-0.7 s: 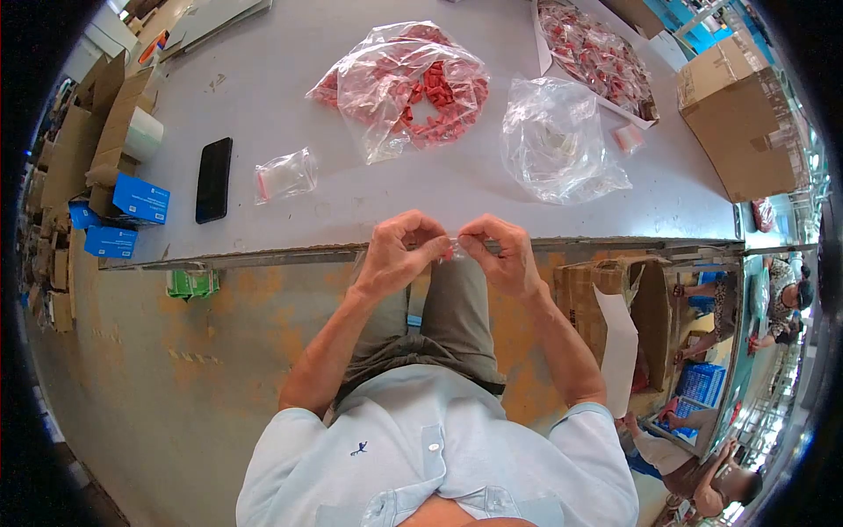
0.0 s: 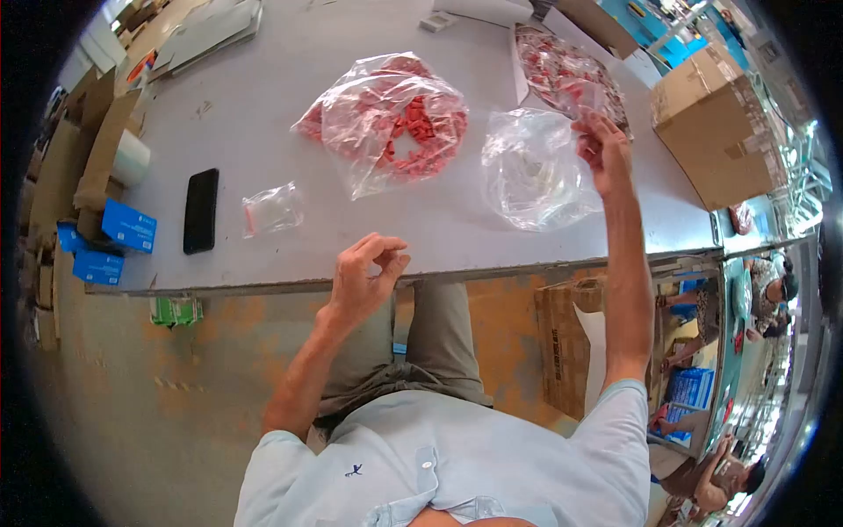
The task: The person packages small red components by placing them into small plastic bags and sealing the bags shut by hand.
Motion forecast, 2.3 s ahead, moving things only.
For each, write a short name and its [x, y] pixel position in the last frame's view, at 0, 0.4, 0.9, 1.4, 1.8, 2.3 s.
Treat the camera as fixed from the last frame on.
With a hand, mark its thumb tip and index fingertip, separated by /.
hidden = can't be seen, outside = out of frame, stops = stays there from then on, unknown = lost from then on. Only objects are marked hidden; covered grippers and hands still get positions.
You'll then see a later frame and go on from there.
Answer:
small empty clear zip bag: hidden hidden hidden hidden [287, 209] [316, 206]
left hand: [405, 257]/[403, 247] [308, 252]/[303, 245] [266, 244]/[260, 238] [266, 248]/[262, 240] [265, 247]/[258, 236] [258, 241]/[245, 227]
right hand: [590, 117]/[581, 111] [381, 224]/[374, 220] [293, 220]/[287, 216] [281, 215]/[292, 208] [306, 208]/[309, 205] [335, 209]/[338, 207]

